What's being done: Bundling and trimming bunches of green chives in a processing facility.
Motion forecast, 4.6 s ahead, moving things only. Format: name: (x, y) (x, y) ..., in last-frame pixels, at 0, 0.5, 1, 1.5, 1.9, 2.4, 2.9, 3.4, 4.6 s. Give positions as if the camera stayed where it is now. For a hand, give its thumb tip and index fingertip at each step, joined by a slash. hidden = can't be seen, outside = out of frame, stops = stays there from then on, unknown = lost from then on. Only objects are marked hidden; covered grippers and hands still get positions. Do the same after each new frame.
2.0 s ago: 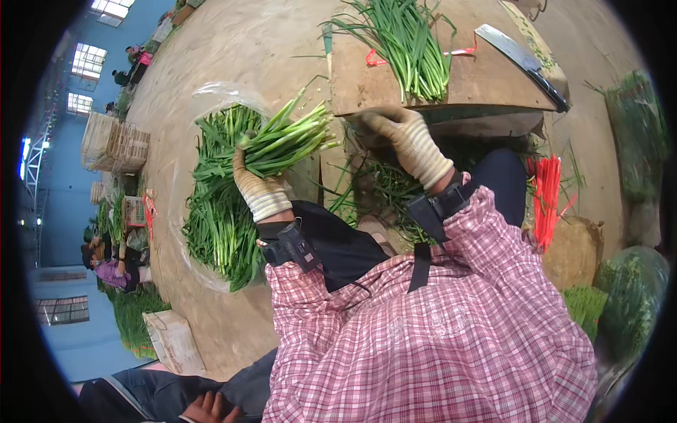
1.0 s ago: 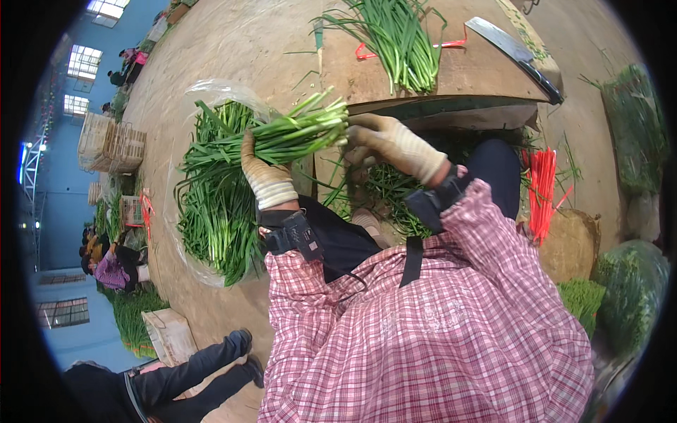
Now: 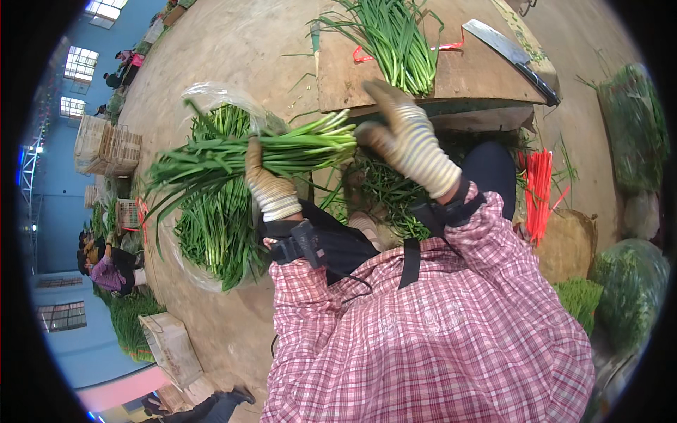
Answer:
bunch of green chives: (257, 157) (268, 125) (336, 101) (341, 123) (334, 117) (319, 122) (312, 118) (309, 109) (331, 119)
left hand: (252, 140)/(260, 134) (310, 129)/(300, 112) (319, 147)/(340, 134) (358, 133)/(375, 124) (366, 134)/(377, 124) (348, 128)/(356, 124) (338, 124)/(343, 119) (342, 120)/(350, 115) (338, 133)/(370, 117)
right hand: (364, 129)/(370, 97) (352, 179)/(350, 125) (366, 147)/(360, 143) (388, 125)/(402, 133) (384, 150)/(384, 145) (387, 147)/(395, 141) (446, 145)/(452, 141) (395, 152)/(399, 147) (386, 148)/(388, 153)

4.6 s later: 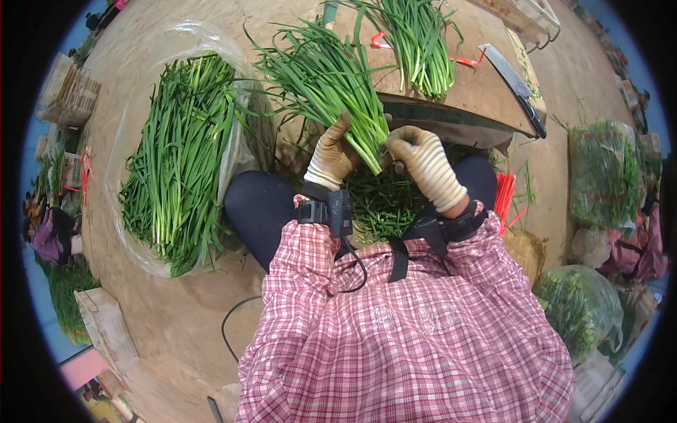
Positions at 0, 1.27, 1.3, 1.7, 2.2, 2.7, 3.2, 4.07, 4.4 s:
bunch of green chives: (333, 95) (329, 84) (321, 87) (325, 95) (345, 55) (345, 64) (269, 51) (247, 80) (231, 82)
left hand: (341, 112)/(372, 104) (358, 149)/(357, 140) (358, 150)/(357, 141) (358, 138)/(359, 127) (380, 135)/(351, 108) (363, 151)/(336, 125) (341, 111)/(339, 97) (254, 66)/(267, 59) (243, 69)/(254, 63)
right hand: (388, 140)/(386, 145) (370, 104)/(376, 94) (373, 92)/(380, 89) (402, 163)/(402, 143) (330, 95)/(327, 64) (340, 59)/(332, 55) (381, 85)/(385, 65) (389, 134)/(382, 131) (379, 113)/(391, 72)

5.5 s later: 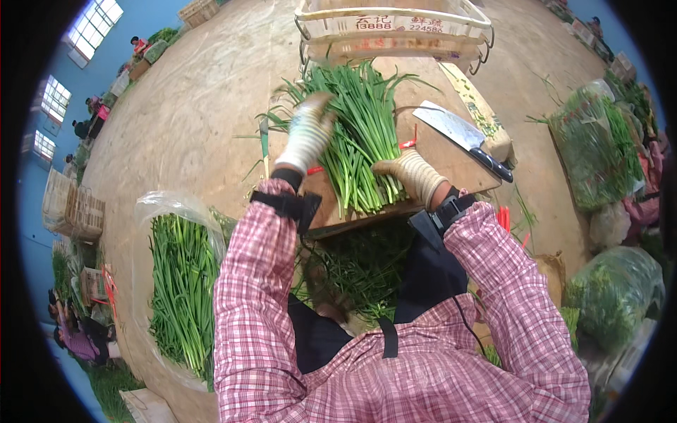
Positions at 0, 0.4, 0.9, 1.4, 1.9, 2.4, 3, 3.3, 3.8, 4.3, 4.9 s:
bunch of green chives: hidden hidden hidden hidden (173, 320) (184, 327) (165, 325) (142, 323) (122, 316) (121, 295) (253, 335)
left hand: (338, 112)/(333, 92) (391, 152)/(392, 145) (391, 149)/(397, 135) (262, 277)/(253, 257) (230, 376)/(217, 366) (239, 377)/(223, 367) (242, 379)/(224, 368) (200, 342)/(177, 334) (196, 307)/(181, 293) (171, 353)/(164, 336) (259, 344)/(270, 332)
right hand: (374, 169)/(377, 162) (416, 149)/(415, 153) (393, 156)/(393, 147) (319, 152)/(312, 142) (198, 332)/(191, 338) (201, 350)/(187, 347) (173, 330)/(156, 326) (153, 335)/(144, 332) (123, 333)/(117, 321) (107, 294)/(98, 282) (308, 384)/(282, 396)

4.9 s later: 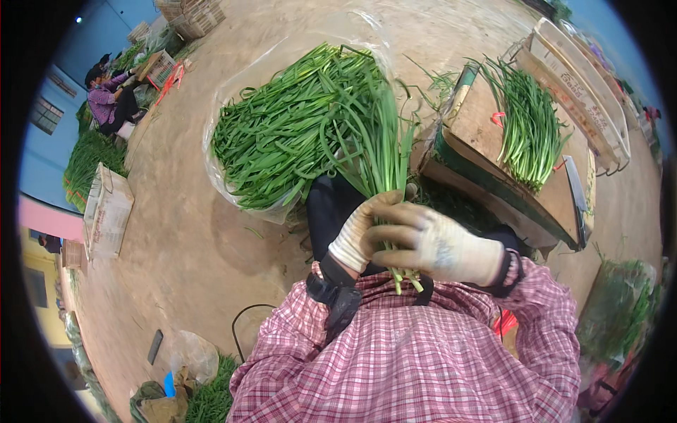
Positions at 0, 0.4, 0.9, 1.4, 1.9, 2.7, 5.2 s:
bunch of green chives: (385, 185) (377, 203) (373, 205) (378, 200) (377, 165) (257, 159) (337, 148)
left hand: (384, 197)/(402, 195) (383, 229)/(387, 226) (382, 237)/(384, 233) (384, 229)/(388, 231) (386, 177)/(396, 168) (266, 154)/(275, 130) (337, 139)/(347, 121)
right hand: (409, 260)/(381, 254) (406, 115)/(408, 110) (362, 66)/(361, 63) (351, 81)/(344, 78) (449, 2)/(459, 11) (382, 84)/(382, 84) (433, 186)/(430, 167)

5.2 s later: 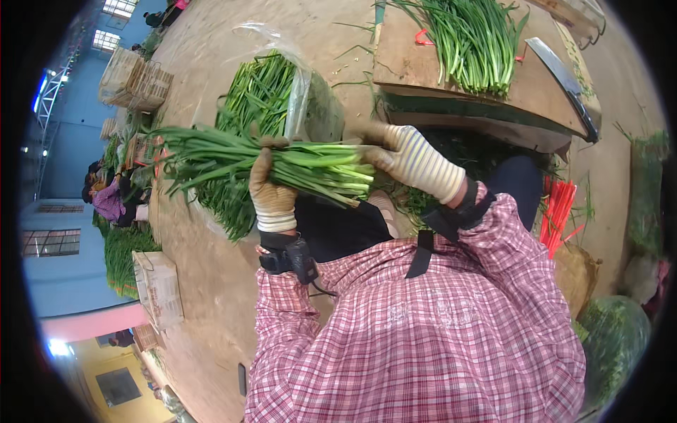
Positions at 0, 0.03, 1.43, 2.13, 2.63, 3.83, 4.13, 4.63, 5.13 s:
bunch of green chives: (267, 162) (269, 161) (306, 116) (276, 105) (275, 106) (284, 120) (286, 118) (279, 130) (272, 138)
left hand: (260, 155)/(265, 133) (265, 154)/(268, 133) (324, 127)/(304, 103) (265, 88)/(276, 88) (267, 91)/(279, 89) (283, 110)/(300, 101) (299, 107)/(309, 98) (283, 125)/(258, 99) (276, 149)/(250, 112)
right hand: (369, 151)/(363, 131) (370, 151)/(364, 136) (380, 135)/(383, 140) (396, 87)/(392, 89) (408, 108)/(393, 98) (389, 111)/(385, 100) (398, 124)/(389, 111) (384, 130)/(378, 116) (371, 129)/(367, 127)

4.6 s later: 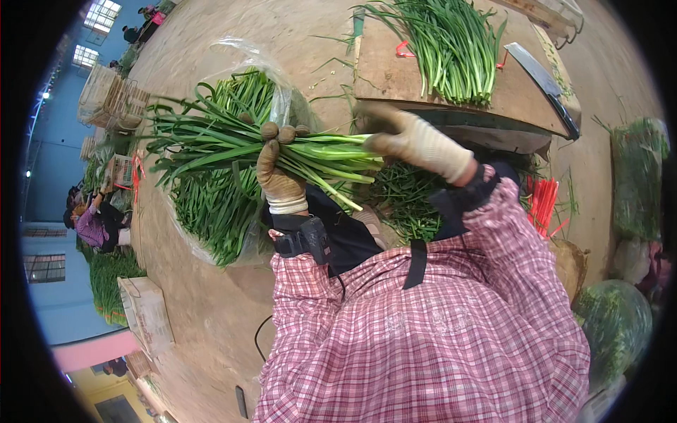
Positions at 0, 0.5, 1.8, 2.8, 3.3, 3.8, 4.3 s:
bunch of green chives: (267, 150) (261, 160) (285, 150) (378, 70) (376, 99) (368, 100) (365, 98)
left hand: (271, 146)/(243, 119) (265, 171)/(236, 132) (279, 136)/(288, 131) (359, 66)/(341, 58) (399, 128)/(420, 120) (410, 148)/(411, 139) (398, 149)/(402, 143)
right hand: (373, 146)/(364, 132) (357, 145)/(352, 143) (362, 144)/(359, 134) (400, 137)/(392, 129) (414, 139)/(394, 160) (423, 130)/(423, 130) (420, 134)/(423, 132)

